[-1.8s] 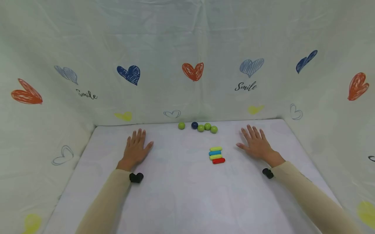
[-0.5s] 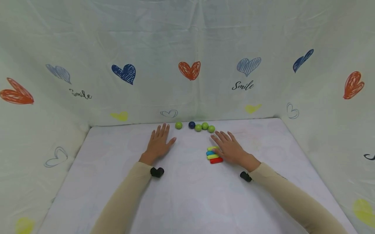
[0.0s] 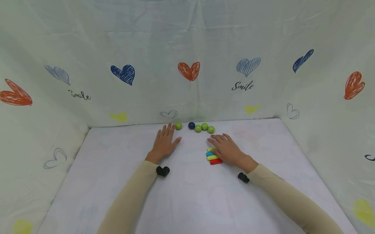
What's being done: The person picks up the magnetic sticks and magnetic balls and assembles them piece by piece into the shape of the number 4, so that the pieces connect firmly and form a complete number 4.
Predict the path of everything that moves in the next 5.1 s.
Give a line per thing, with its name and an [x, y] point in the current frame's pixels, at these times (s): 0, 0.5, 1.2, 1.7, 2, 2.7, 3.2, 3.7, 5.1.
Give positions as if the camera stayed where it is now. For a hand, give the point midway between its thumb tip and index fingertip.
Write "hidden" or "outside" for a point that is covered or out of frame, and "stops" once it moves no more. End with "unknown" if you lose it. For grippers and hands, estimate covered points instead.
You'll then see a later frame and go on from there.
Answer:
green magnetic ball: [179, 126] [179, 126] [180, 126] [182, 132] [181, 137] [183, 150] [184, 154] [181, 154] [179, 153]
yellow magnetic stick: [210, 150] [210, 150] [210, 149] [212, 149] [212, 148] [198, 151] [192, 154] [191, 153] [189, 151]
left hand: [174, 132] [179, 130] [179, 129] [181, 133] [180, 137] [182, 151] [184, 156] [181, 156] [179, 154]
right hand: [208, 147] [208, 148] [208, 150] [211, 150] [211, 149] [196, 152] [190, 154] [196, 144] [211, 136]

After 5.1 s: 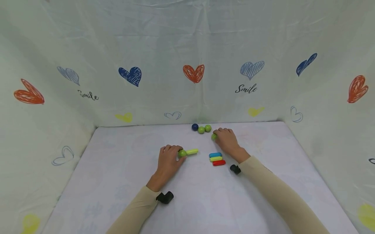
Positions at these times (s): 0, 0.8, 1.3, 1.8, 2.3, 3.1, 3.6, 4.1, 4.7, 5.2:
green magnetic ball: [182, 153] [182, 153] [182, 153] [182, 154] [179, 154] [176, 150] [178, 149] [180, 148] [185, 146] [185, 146]
green magnetic ball: [214, 136] [208, 145] [203, 148] [201, 149] [199, 154] [190, 162] [183, 167] [187, 165] [191, 164] [192, 164]
yellow magnetic stick: [192, 151] [192, 151] [192, 151] [192, 151] [189, 154] [183, 156] [180, 157] [184, 156] [188, 153] [188, 153]
left hand: [182, 154] [181, 154] [182, 154] [182, 155] [179, 155] [175, 152] [176, 150] [181, 162] [184, 168] [191, 166]
right hand: [214, 137] [207, 148] [202, 150] [199, 151] [196, 156] [190, 164] [186, 169] [199, 160] [211, 154] [213, 155]

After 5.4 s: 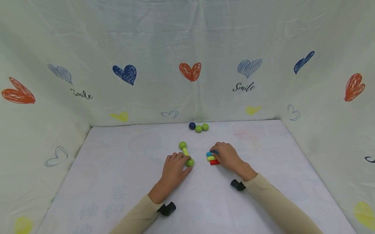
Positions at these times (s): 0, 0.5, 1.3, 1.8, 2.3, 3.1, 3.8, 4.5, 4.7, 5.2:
green magnetic ball: [190, 162] [189, 163] [185, 163] [181, 162] stops
green magnetic ball: [205, 127] [205, 127] [205, 127] [205, 127] [205, 127] [205, 127] [205, 127] [204, 128] [206, 129] [206, 140]
blue magnetic stick: [211, 153] [210, 152] [200, 156] [194, 158] [191, 160] stops
left hand: [189, 165] [189, 165] [184, 165] [179, 165] stops
right hand: [210, 154] [208, 154] [198, 158] [192, 160] [188, 162] [191, 157] [203, 134] [204, 128] [204, 129] [205, 142]

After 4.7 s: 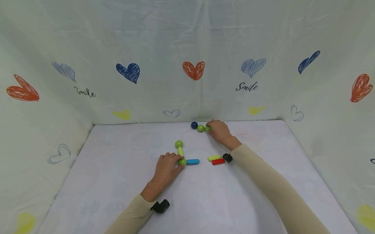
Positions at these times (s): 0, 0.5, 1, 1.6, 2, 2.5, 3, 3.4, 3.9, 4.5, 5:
green magnetic ball: [208, 129] [209, 139] [204, 156] [202, 159] stops
yellow magnetic stick: [214, 158] [214, 158] hidden hidden hidden hidden [212, 158] [212, 157] [209, 151] [205, 150] [201, 149]
right hand: [207, 129] [207, 141] [202, 158] [199, 162] [199, 162] [201, 162] [210, 160] [209, 159] [206, 152] [202, 147] [200, 146]

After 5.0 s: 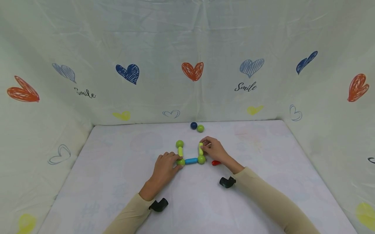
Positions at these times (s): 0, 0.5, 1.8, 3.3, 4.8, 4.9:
green magnetic ball: [200, 129] [200, 129] [200, 129] [201, 135] [198, 143] [198, 143]
left hand: [181, 164] [181, 165] [201, 162] stops
right hand: [199, 146] [198, 149] [202, 139] [198, 136] [210, 159] [211, 162]

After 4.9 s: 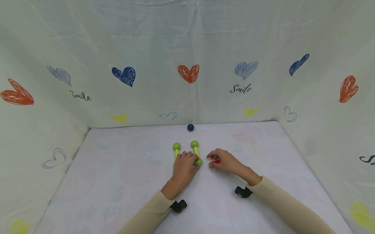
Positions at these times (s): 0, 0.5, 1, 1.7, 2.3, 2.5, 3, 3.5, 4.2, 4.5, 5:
red magnetic stick: [214, 162] [214, 164] [210, 167] [204, 172] stops
right hand: [207, 163] [210, 167] [206, 167] [201, 170] [200, 170] [201, 170] [203, 167] [206, 152] [199, 135] [197, 132] [192, 128]

